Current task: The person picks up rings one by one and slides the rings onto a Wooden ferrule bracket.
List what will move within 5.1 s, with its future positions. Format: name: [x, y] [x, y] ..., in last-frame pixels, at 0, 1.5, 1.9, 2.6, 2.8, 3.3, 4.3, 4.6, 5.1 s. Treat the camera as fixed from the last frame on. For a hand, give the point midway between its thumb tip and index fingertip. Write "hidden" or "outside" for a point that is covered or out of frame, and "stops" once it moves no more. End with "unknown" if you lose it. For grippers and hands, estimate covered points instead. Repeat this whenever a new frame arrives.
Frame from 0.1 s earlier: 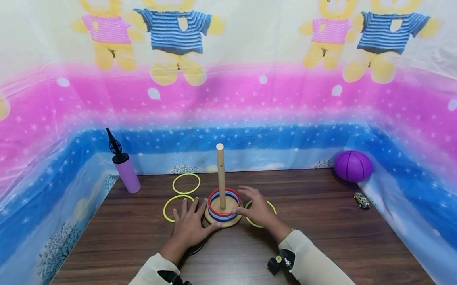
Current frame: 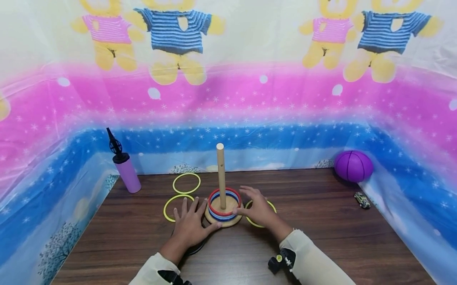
yellow ring: [180, 208] [180, 208] [179, 208] [178, 208] [177, 208] [175, 200] [186, 154] [191, 143] [213, 150]
left hand: [211, 207] [175, 205] [175, 206] [175, 208] [174, 207] [172, 200] [180, 159] [187, 148] [206, 156]
right hand: [231, 197] [232, 206] stops

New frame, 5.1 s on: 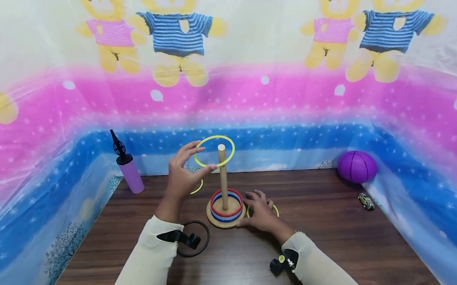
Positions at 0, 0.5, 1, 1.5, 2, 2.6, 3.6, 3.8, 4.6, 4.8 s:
yellow ring: [214, 151] [218, 177] [224, 195] [226, 200] stops
left hand: [207, 156] [210, 181] [217, 197] [218, 200] [219, 201] [219, 201] [195, 187] [191, 184] stops

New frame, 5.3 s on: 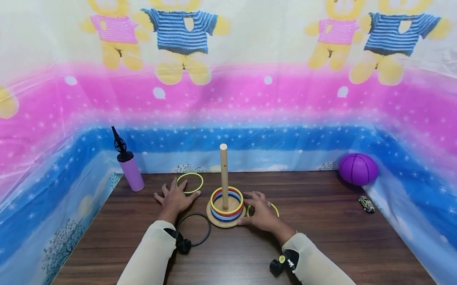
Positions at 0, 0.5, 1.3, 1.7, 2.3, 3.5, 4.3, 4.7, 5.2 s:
yellow ring: [189, 183] [190, 183] [189, 183] [188, 182] [189, 179] [198, 151] [216, 153] [216, 166] [223, 181]
left hand: [190, 184] [189, 183] [187, 181] [186, 180] [187, 184] [195, 160] [210, 163] [209, 172] [214, 184]

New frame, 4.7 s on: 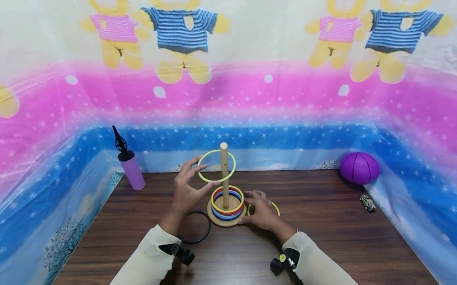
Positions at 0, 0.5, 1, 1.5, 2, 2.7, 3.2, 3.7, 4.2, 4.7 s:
yellow ring: [216, 165] [223, 180] [225, 191] [226, 194] stops
left hand: [210, 171] [214, 183] [215, 188] [217, 192] [218, 194] [219, 195] [215, 194] [203, 204] [205, 205] [209, 205]

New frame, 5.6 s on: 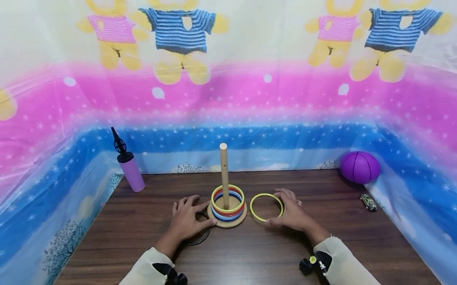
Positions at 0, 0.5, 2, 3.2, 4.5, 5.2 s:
yellow ring: [266, 207] [267, 196] [265, 159] [230, 148] [229, 187] [228, 194]
right hand: [263, 205] [264, 195] [262, 161] [231, 151] [229, 185] [228, 192]

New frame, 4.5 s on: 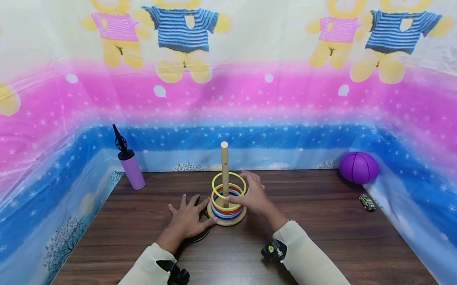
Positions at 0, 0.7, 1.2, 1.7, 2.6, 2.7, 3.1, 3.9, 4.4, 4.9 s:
yellow ring: [229, 186] [228, 193] stops
right hand: [229, 183] [228, 190] [227, 192] [228, 191] [236, 199] [236, 200] stops

